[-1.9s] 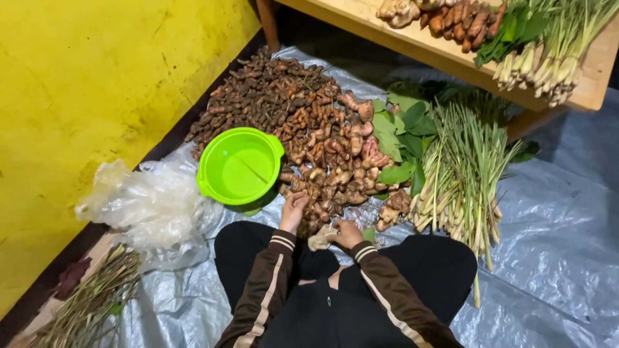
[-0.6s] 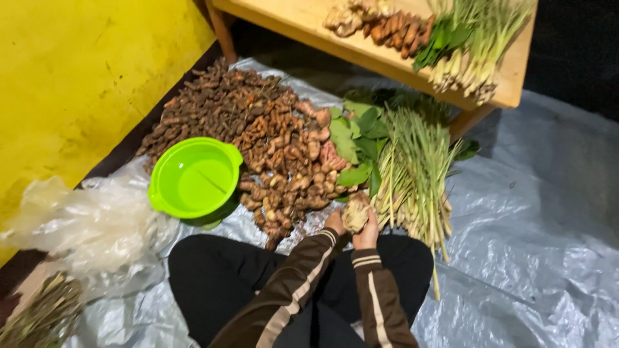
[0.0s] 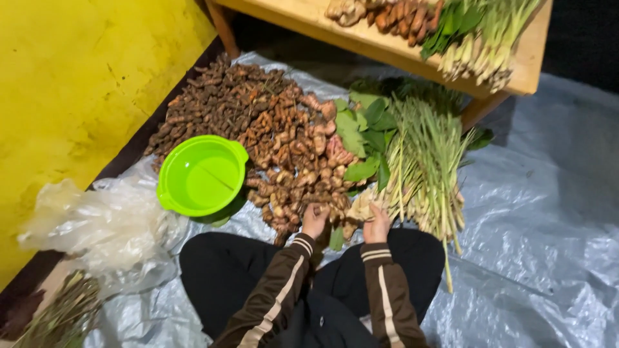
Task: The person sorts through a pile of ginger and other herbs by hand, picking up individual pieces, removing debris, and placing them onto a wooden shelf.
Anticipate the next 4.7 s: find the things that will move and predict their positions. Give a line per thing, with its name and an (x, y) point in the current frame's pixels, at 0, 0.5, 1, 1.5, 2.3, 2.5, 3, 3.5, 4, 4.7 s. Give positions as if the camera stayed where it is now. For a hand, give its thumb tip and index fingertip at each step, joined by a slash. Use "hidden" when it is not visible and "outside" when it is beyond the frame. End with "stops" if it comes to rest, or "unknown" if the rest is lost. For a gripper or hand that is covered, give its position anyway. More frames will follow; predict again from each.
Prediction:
beige wiping cloth: (363, 206) (352, 202) (328, 189) (346, 188) (319, 212) (310, 205) (325, 201) (332, 207) (361, 202) (339, 214)
large pale ginger clump: (334, 213) (321, 207) (310, 209) (319, 212) (305, 213) (304, 214) (303, 208) (288, 202) (291, 207) (297, 217)
small pale ginger piece: (347, 220) (347, 220) (347, 220) (347, 220) (347, 220) (347, 220) (347, 220) (347, 220) (347, 220) (324, 208)
left hand: (328, 205)/(322, 204) (302, 206)/(298, 203) (312, 209)/(309, 197) (306, 212)/(306, 201) (300, 193)/(315, 194) (295, 197)/(306, 196) (290, 196)/(304, 198) (268, 201)/(273, 196) (274, 191)/(281, 189) (297, 202)/(302, 196)
right hand: (372, 203)/(379, 197) (362, 193)/(360, 188) (314, 201)/(327, 189) (336, 185)/(342, 183) (323, 193)/(319, 185) (306, 203)/(310, 192) (327, 193)/(331, 181) (348, 195)/(343, 190) (352, 202)/(359, 199) (328, 196)/(340, 195)

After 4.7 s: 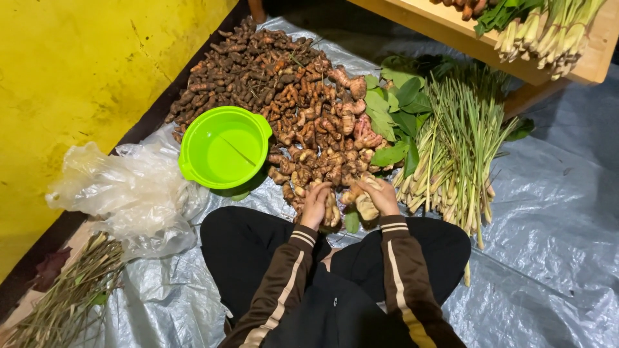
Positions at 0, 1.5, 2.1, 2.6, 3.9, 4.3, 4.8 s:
beige wiping cloth: (367, 201) (353, 172) (367, 172) (365, 175) (357, 174) (359, 168) (372, 166)
large pale ginger clump: (326, 203) (333, 194) (331, 196) (327, 189) stops
small pale ginger piece: (352, 194) hidden (350, 180) (347, 173) (339, 170) stops
left hand: (325, 186)/(331, 180) (340, 193)/(338, 190) (335, 190)/(333, 185) (332, 186)/(329, 181) (329, 184)/(325, 177) (331, 185)/(328, 179) (325, 180)/(324, 176)
right hand: (358, 183)/(368, 182) (350, 169)/(354, 169) (372, 169)/(370, 174) (354, 180)/(357, 168) (348, 174)/(349, 164) (353, 172)/(352, 171) (366, 168)/(387, 153)

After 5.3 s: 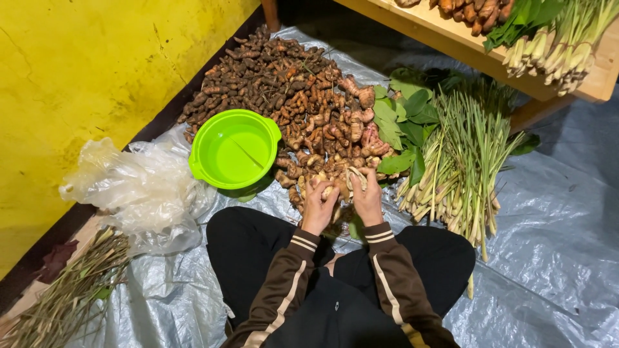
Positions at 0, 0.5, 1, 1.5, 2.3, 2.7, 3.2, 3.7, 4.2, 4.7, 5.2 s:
beige wiping cloth: (357, 179) (365, 189) (375, 186) (369, 190) hidden hidden (346, 220) stops
large pale ginger clump: (330, 190) (336, 198) (340, 186) (338, 196) (327, 180) (330, 173) (335, 167) (336, 170) (351, 165) (353, 155) (381, 52)
small pale ginger piece: (351, 178) (353, 178) (356, 175) (353, 193) (349, 193) (353, 190) (359, 183) (358, 186) (371, 178) (374, 168) (413, 113)
left hand: (337, 190)/(333, 184) (337, 186)/(335, 175) (336, 183)/(328, 164) (326, 180)/(325, 174) (312, 172)/(304, 160) (328, 174)/(309, 156) (334, 181)/(299, 160) (340, 184)/(323, 176) (357, 182)/(339, 167) (358, 170)/(339, 148) (388, 63)/(375, 45)
right hand: (354, 175)/(356, 171) (379, 173)/(377, 169) (374, 172)/(378, 172) (367, 182)/(365, 178) (326, 207)/(351, 173) (333, 200)/(349, 175) (357, 184)/(363, 176) (351, 186)/(358, 181) (365, 174)/(372, 172) (372, 163)/(377, 157) (429, 119)/(436, 110)

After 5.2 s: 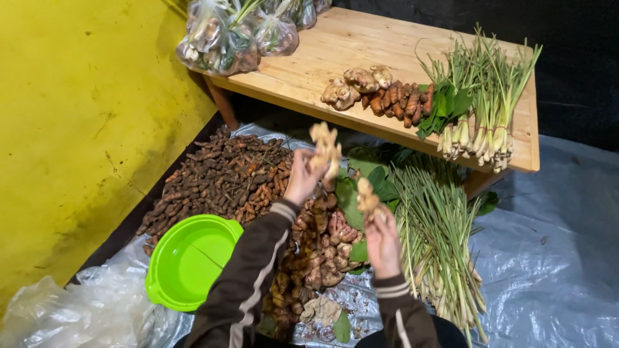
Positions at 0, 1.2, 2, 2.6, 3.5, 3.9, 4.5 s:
beige wiping cloth: (321, 311) (321, 311) (316, 298) (319, 289) (322, 305) (335, 280) (334, 278)
large pale ginger clump: (325, 150) (338, 81) (338, 81) hidden hidden hidden hidden
small pale ginger piece: (368, 198) (379, 76) (379, 76) hidden hidden hidden hidden
reddish-brown knobby root clump: (271, 320) (271, 320) (271, 320) (271, 320) (271, 320) (278, 301) (286, 297)
left hand: (329, 166)/(314, 151) (340, 114)/(336, 96) (292, 279)/(291, 269) (280, 308)/(279, 298) (302, 317)/(305, 317) (283, 303)/(270, 300) (297, 315)/(285, 294)
right hand: (378, 213)/(383, 203) (383, 96)/(392, 80) (314, 301)/(318, 294) (325, 293)/(327, 289) (331, 291)/(330, 284) (356, 278)/(346, 271) (351, 282)/(337, 271)

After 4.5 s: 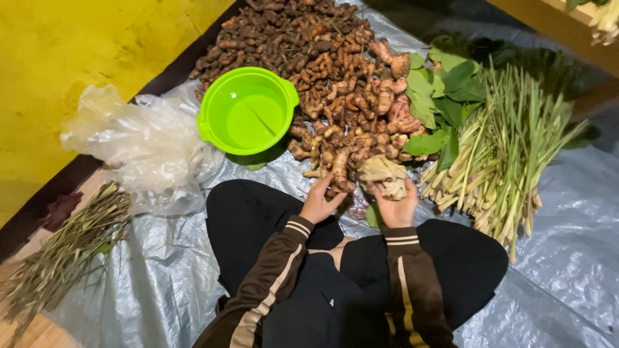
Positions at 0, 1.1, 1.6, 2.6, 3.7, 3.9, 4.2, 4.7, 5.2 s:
beige wiping cloth: (383, 175) (358, 185) (341, 191) (379, 169) (373, 182) (376, 183) (388, 169) (362, 164) (368, 164)
reddish-brown knobby root clump: (339, 171) (332, 173) (326, 171) (334, 184) (338, 196) (338, 189) (320, 173) (308, 157) (309, 162)
left hand: (342, 194)/(334, 172) (329, 178)/(332, 184) (334, 181)/(335, 172) (335, 192)/(335, 177) (349, 205)/(352, 197) (348, 202)/(351, 185) (328, 180)/(325, 159) (321, 177)/(310, 151) (322, 175)/(323, 155)
right hand: (408, 178)/(393, 165) (376, 174)/(364, 172) (342, 190)/(343, 185) (388, 174)/(383, 168) (388, 181)/(379, 189) (398, 174)/(385, 180) (389, 165)/(388, 162) (356, 156)/(375, 153) (353, 175)/(361, 166)

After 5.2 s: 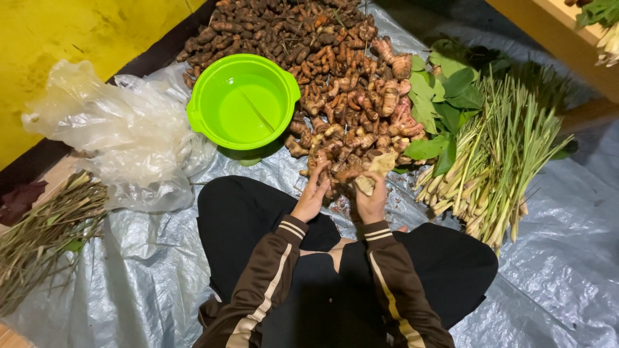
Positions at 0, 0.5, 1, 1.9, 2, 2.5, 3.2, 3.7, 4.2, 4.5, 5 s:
beige wiping cloth: (375, 171) (362, 179) (353, 173) (382, 164) (370, 161) (370, 181) (376, 183) (373, 179) (377, 177) (386, 179) (366, 179)
reddish-brown knobby root clump: (335, 175) (329, 175) (332, 180) (342, 187) (342, 188) (348, 197) (349, 191) (343, 180) (346, 186) (351, 192) (336, 174)
left hand: (326, 179)/(328, 158) (334, 189)/(318, 166) (340, 197)/(327, 171) (348, 208)/(339, 176) (351, 213)/(345, 181) (351, 222)/(350, 191) (343, 211)/(340, 170) (334, 194)/(327, 161) (338, 200)/(336, 174) (342, 204)/(341, 176) (346, 197)/(321, 161)
right hand: (355, 179)/(365, 171) (362, 187)/(366, 172) (346, 183)/(352, 166) (381, 174)/(377, 163) (359, 176)/(365, 161) (384, 171)/(378, 180) (373, 179)/(365, 178) (385, 168)/(367, 160) (374, 176)/(374, 173) (383, 174)/(380, 171) (347, 185)/(361, 173)

